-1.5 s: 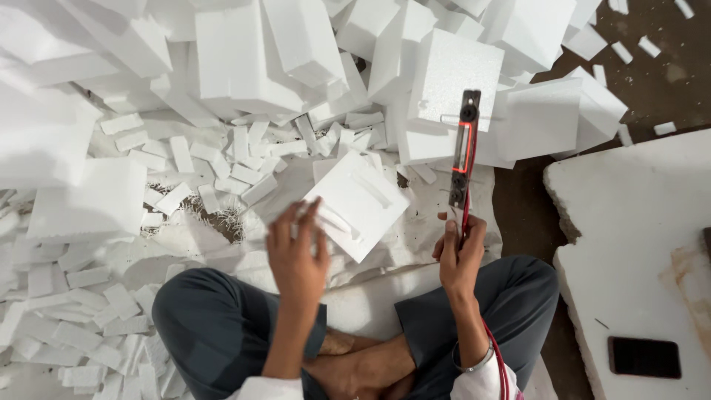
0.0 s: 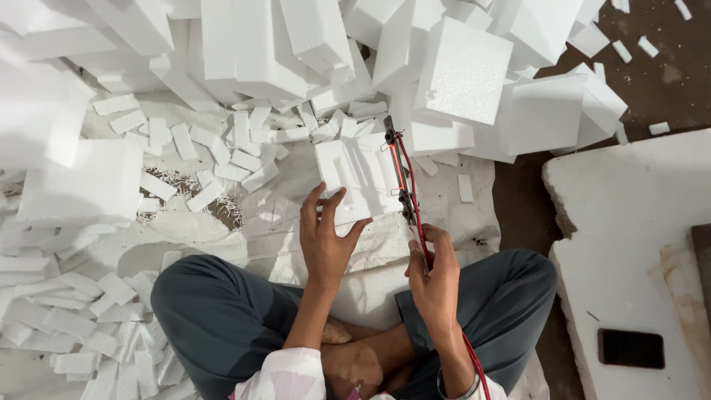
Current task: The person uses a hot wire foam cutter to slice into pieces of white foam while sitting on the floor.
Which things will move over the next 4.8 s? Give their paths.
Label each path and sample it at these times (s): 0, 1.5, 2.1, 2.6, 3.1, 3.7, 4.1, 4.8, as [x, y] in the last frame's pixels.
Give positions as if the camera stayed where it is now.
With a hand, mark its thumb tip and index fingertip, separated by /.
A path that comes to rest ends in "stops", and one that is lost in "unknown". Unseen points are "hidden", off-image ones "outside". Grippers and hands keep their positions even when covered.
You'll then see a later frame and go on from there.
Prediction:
hot wire foam cutter with red cable: [402, 180] [424, 157] [483, 150] [455, 159] [455, 162] [448, 159] [419, 163] [402, 170]
square white foam block: [358, 178] [368, 172] outside hidden hidden hidden hidden hidden
square white foam block: [83, 181] [83, 181] [83, 181] [83, 181] [135, 157] [395, 164] [374, 163] [363, 166]
left hand: [369, 220]/[342, 191] [367, 220]/[327, 183] outside [75, 234]/[56, 212] [110, 212]/[82, 183] [351, 218]/[344, 188] [361, 214]/[353, 187] [360, 214]/[354, 186]
right hand: [412, 244]/[418, 232] [420, 234]/[425, 228] [458, 219]/[463, 218] [444, 223]/[449, 222] [448, 225]/[452, 225] [444, 225]/[445, 223] [428, 235]/[437, 220] [408, 233]/[417, 223]

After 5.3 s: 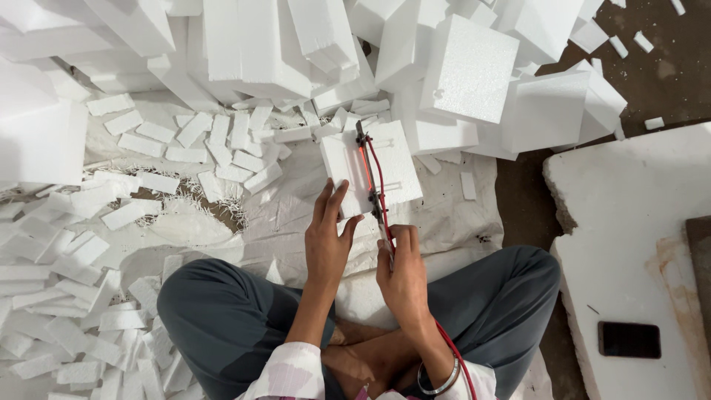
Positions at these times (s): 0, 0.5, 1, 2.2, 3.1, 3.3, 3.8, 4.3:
hot wire foam cutter with red cable: [370, 178] [370, 173] [499, 158] [417, 171] [394, 177] [380, 179] [402, 167] [488, 152]
square white foam block: [371, 168] [371, 168] [407, 175] [380, 174] [389, 173] [388, 173] [389, 173] [388, 189]
left hand: [361, 217]/[344, 182] [358, 216]/[343, 182] [380, 181]/[376, 146] [379, 220]/[377, 187] [380, 219]/[356, 180] [379, 221]/[348, 177] [378, 219]/[350, 179] [358, 228]/[320, 191]
right hand: [382, 244]/[390, 231] [386, 253]/[395, 236] [479, 218]/[485, 214] [432, 238]/[443, 229] [409, 243]/[419, 232] [396, 248]/[407, 237] [417, 246]/[425, 231] [479, 218]/[484, 211]

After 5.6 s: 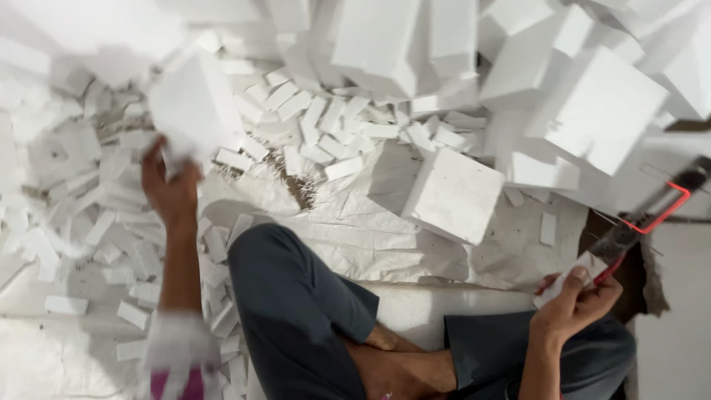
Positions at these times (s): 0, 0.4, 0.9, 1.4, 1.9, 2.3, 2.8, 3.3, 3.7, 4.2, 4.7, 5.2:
hot wire foam cutter with red cable: [650, 213] [645, 234] [629, 227] [539, 217] [524, 215] [509, 213] [520, 215] [485, 211] [457, 211] [581, 208] [538, 213] [509, 208]
square white foam block: [194, 106] [475, 209] [502, 222] [484, 210] [476, 209] [476, 209] [477, 210] [480, 210] [484, 211] [481, 226] [485, 203] [470, 205]
left hand: [190, 165]/[164, 138] [410, 242]/[413, 203] [448, 248]/[449, 214] [451, 250]/[439, 217] [450, 250]/[439, 220] [449, 250]/[440, 219] [449, 249]/[443, 220] [454, 251]/[442, 220] [447, 251]/[441, 216] [419, 239]/[424, 207] [445, 243]/[447, 213] [448, 248]/[444, 217]
right hand: [580, 271]/[591, 270] [583, 291]/[592, 288] [577, 288]/[582, 285] [527, 293]/[536, 284] [515, 287]/[528, 281] [502, 281]/[516, 274] [509, 289]/[523, 280] [477, 285]/[489, 276] [454, 286]/[467, 276] [540, 282]/[552, 274] [529, 292]/[540, 281] [507, 282]/[521, 272]

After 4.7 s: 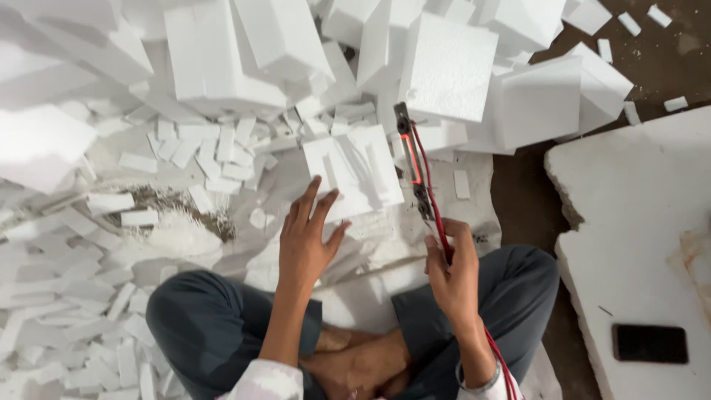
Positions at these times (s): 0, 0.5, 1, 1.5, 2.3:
hot wire foam cutter with red cable: [413, 164] [383, 169] [367, 174] [332, 184] [457, 146]
square white foam block: [353, 172] [348, 178] [354, 174] [353, 172] [334, 202]
left hand: [346, 222]/[335, 193] [350, 225]/[334, 197] [350, 222]/[324, 191] [349, 220]/[323, 190] [300, 234]/[286, 203]
right hand: [430, 239]/[436, 226] [403, 237]/[412, 224] [384, 240]/[391, 228] [358, 250]/[365, 236] [444, 217]/[454, 212]

